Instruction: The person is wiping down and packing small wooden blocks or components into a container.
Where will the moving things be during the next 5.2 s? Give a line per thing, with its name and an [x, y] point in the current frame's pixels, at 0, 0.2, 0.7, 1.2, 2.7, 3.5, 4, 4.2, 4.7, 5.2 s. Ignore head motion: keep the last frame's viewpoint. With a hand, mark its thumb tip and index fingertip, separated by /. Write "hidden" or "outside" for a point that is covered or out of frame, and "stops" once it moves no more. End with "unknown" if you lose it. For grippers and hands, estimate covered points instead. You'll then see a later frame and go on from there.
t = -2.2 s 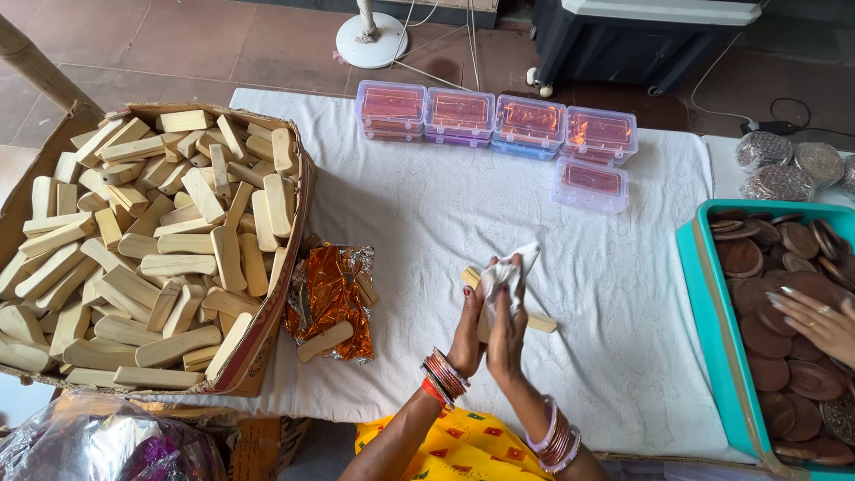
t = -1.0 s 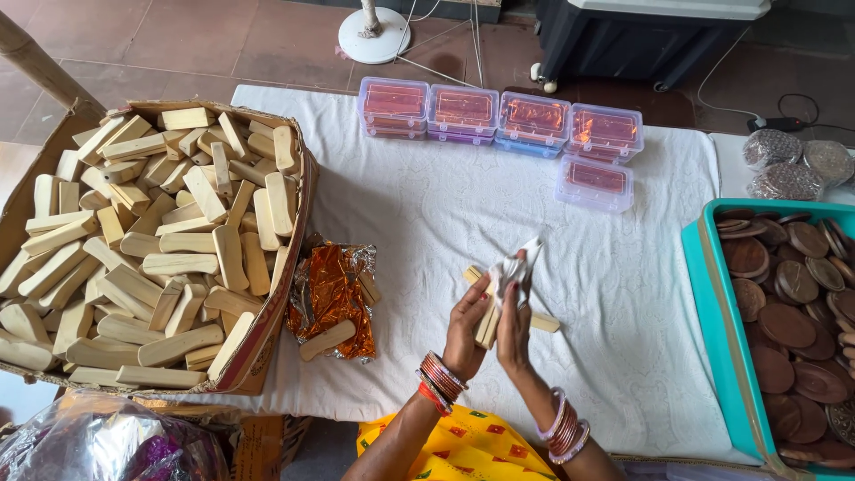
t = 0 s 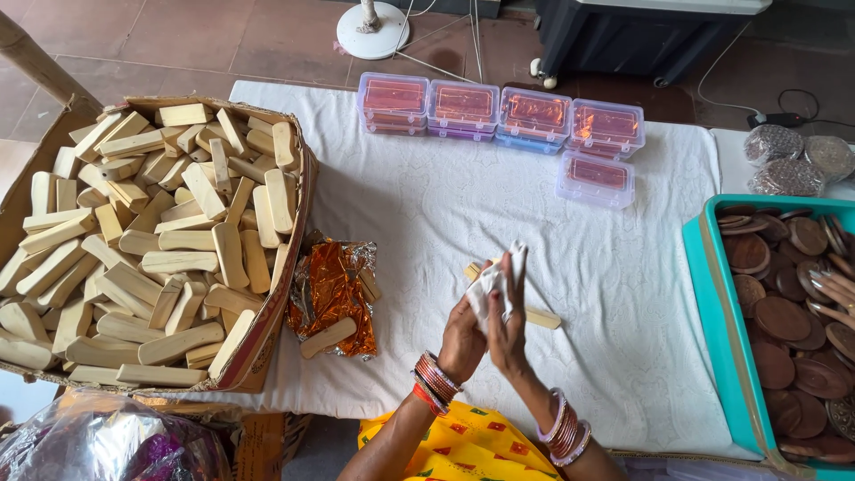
white wiping cloth: [492, 286] [509, 263] [519, 253] [484, 296] [481, 287] [460, 335] [467, 317] [467, 316] [454, 336] [514, 317]
pale wooden block: [493, 318] [492, 316] [498, 315] hidden hidden [473, 282] [478, 279] [479, 281] [466, 282] [476, 341]
left hand: [483, 305]/[488, 269] [488, 302]/[495, 272] [449, 296]/[500, 278] [456, 286]/[484, 265] [477, 295]/[484, 278] [459, 278]/[465, 254] [463, 276]/[471, 262] [465, 288]/[474, 273] [465, 292]/[460, 268] [473, 332]/[483, 325]
right hand: [497, 294]/[507, 256] [514, 266]/[524, 237] [528, 259]/[539, 227] [492, 306]/[507, 269] [500, 301]/[507, 261] [465, 350]/[474, 311] [473, 332]/[484, 294] [471, 326]/[483, 289] [459, 341]/[468, 305] [543, 294]/[525, 287]

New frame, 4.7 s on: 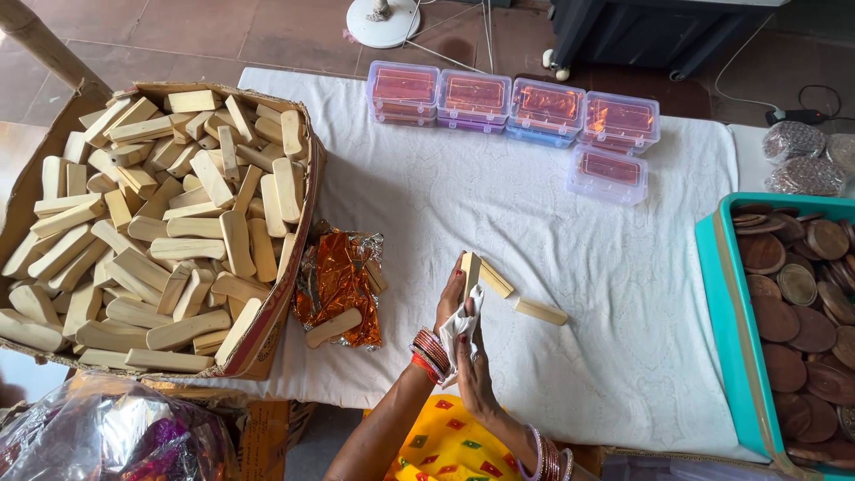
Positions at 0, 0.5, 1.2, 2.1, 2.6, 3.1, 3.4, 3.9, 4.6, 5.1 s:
white wiping cloth: [457, 329] [518, 310] [535, 325] [523, 325] [471, 315] [487, 272] [497, 277] [473, 302] [512, 257] [500, 264]
pale wooden block: [470, 275] [477, 330] [472, 278] stops
pale wooden block: [375, 277] [375, 277] [369, 267] [410, 259] [488, 260] [491, 250] [492, 263] [493, 284] [494, 313] [485, 314]
left hand: [470, 284]/[465, 259] [477, 324]/[487, 317] [385, 288]/[372, 264] [412, 281]/[393, 246] [445, 256]/[481, 247] [450, 270]/[483, 249] [484, 289]/[498, 272] [467, 283]/[484, 264] [471, 282]/[499, 272] [476, 279]/[488, 261]
right hand: [463, 334]/[472, 298] [549, 287]/[531, 280] [570, 308]/[552, 298] [555, 304]/[536, 296] [471, 327]/[480, 290] [494, 282]/[505, 252] [502, 280]/[511, 246] [481, 307]/[493, 268] [517, 261]/[522, 230] [497, 283]/[520, 246]

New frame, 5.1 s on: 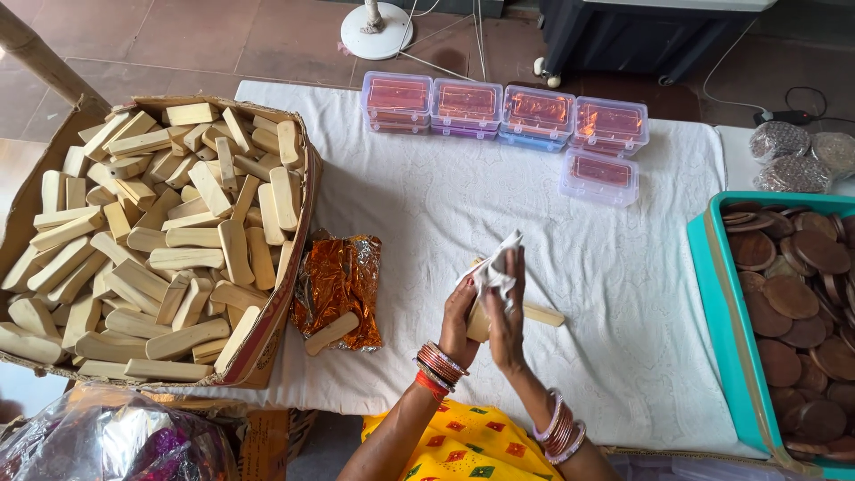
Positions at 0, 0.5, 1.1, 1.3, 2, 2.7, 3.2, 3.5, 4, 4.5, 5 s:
white wiping cloth: [494, 269] [468, 319] [469, 308] [493, 269] [491, 268] [473, 295] [492, 270] [467, 304] [453, 323] [463, 303] [494, 268]
pale wooden block: [480, 318] [481, 275] [473, 273] [474, 320] [482, 321] [479, 267] [485, 323] [475, 270] [460, 277] [471, 268] [481, 323]
left hand: [471, 285]/[483, 266] [471, 281]/[474, 260] [466, 279]/[465, 257] [471, 291]/[481, 277] [477, 290]/[489, 277] [477, 283]/[474, 251] [479, 294]/[490, 275] [475, 288]/[473, 261] [439, 273]/[461, 259] [459, 275]/[462, 254] [479, 292]/[488, 272]
right hand: [492, 287]/[514, 251] [474, 333]/[481, 299] [477, 322]/[485, 288] [504, 283]/[511, 252] [509, 279]/[514, 245] [484, 313]/[487, 273] [504, 285]/[509, 251] [478, 317]/[478, 280] [463, 336]/[467, 299] [474, 321]/[480, 283] [506, 279]/[513, 247]

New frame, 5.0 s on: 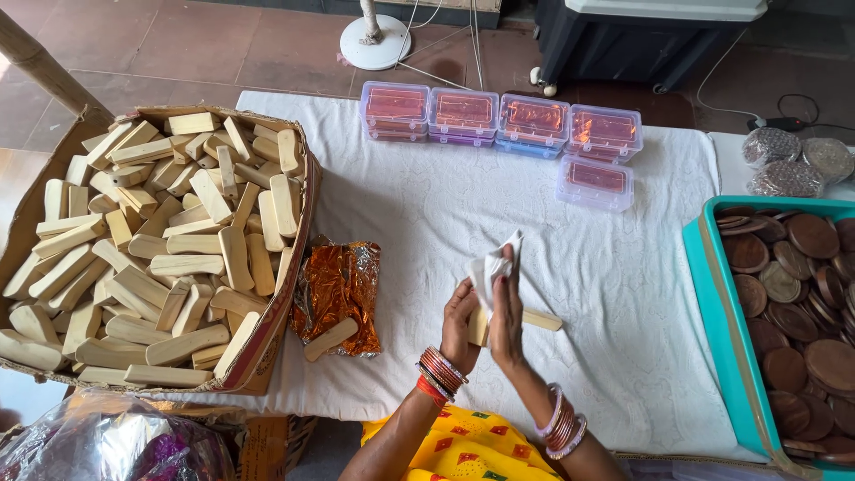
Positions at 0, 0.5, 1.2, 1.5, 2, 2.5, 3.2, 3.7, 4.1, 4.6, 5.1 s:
white wiping cloth: [492, 270] [513, 258] [500, 268] [464, 316] [456, 332] [478, 297] [467, 321] [492, 282] [494, 282] [460, 316] [445, 336]
pale wooden block: [478, 325] [492, 323] [486, 323] [476, 274] [466, 276] [480, 270] [472, 277] [478, 327] [483, 333] [469, 271] [460, 271]
left hand: [477, 294]/[485, 273] [489, 297]/[498, 277] [479, 289]/[487, 267] [463, 277]/[470, 253] [453, 273]/[459, 251] [474, 284]/[472, 255] [456, 272]/[468, 256] [476, 286]/[481, 267] [477, 297]/[490, 281] [456, 281]/[465, 263] [452, 272]/[461, 252]
right hand: [503, 281]/[510, 248] [527, 268]/[534, 237] [519, 276]/[524, 242] [476, 333]/[484, 293] [466, 344]/[473, 305] [490, 310]/[500, 273] [480, 335]/[489, 300] [504, 293]/[503, 265] [506, 295]/[514, 262] [470, 331]/[476, 292] [461, 344]/[472, 302]

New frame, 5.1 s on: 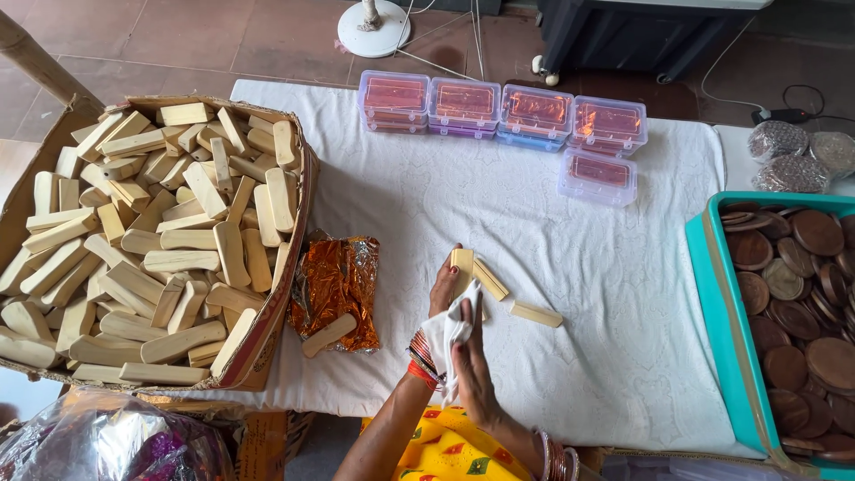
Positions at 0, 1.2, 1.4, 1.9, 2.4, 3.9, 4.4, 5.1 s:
white wiping cloth: [446, 337] [469, 306] [466, 321] [459, 326] [495, 269] [460, 337] [501, 269] [472, 295]
pale wooden block: [461, 270] [472, 268] [475, 272] [465, 272] [486, 329] [471, 273] [486, 325] [474, 269]
left hand: [454, 271]/[463, 251] [462, 275]/[469, 256] [466, 281]/[475, 263] [457, 273]/[464, 255] [477, 298]/[488, 276] [456, 275]/[468, 249] [478, 293]/[493, 278] [449, 282]/[457, 255]
right hand: [462, 344]/[473, 302] [479, 322]/[489, 287] [475, 336]/[482, 299] [478, 338]/[486, 300] [512, 277]/[521, 244] [478, 354]/[486, 303] [512, 288]/[521, 250] [485, 312]/[493, 275]

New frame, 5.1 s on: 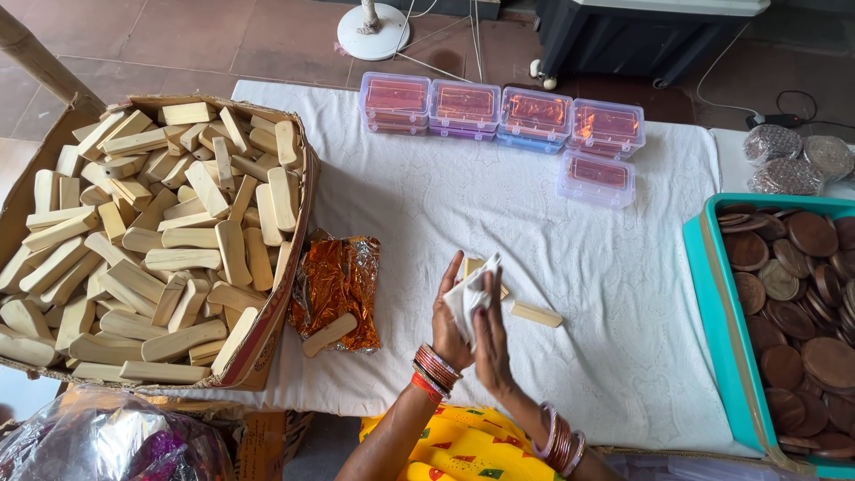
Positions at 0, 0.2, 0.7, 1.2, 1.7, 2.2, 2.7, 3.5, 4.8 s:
white wiping cloth: [472, 295] [456, 335] [455, 340] [499, 272] [502, 271] [490, 293] [463, 338] [475, 317] [502, 276]
pale wooden block: [473, 270] [463, 275] [454, 271] [489, 332] [491, 335] [495, 275] [468, 281] [469, 285] hidden
left hand: [449, 283]/[457, 255] [463, 282]/[455, 254] [448, 275]/[443, 245] [486, 302]/[484, 271] [490, 308]/[491, 279] [461, 286]/[492, 260] [435, 270]/[460, 243] [460, 286]/[472, 260] [484, 305]/[489, 278]
right hand: [484, 312]/[492, 276] [467, 347]/[473, 307] [467, 349]/[473, 305] [517, 281]/[520, 247] [514, 281]/[526, 247] [501, 306]/[518, 270] [473, 343]/[486, 306] [483, 328]/[486, 290] [491, 292]/[513, 256]

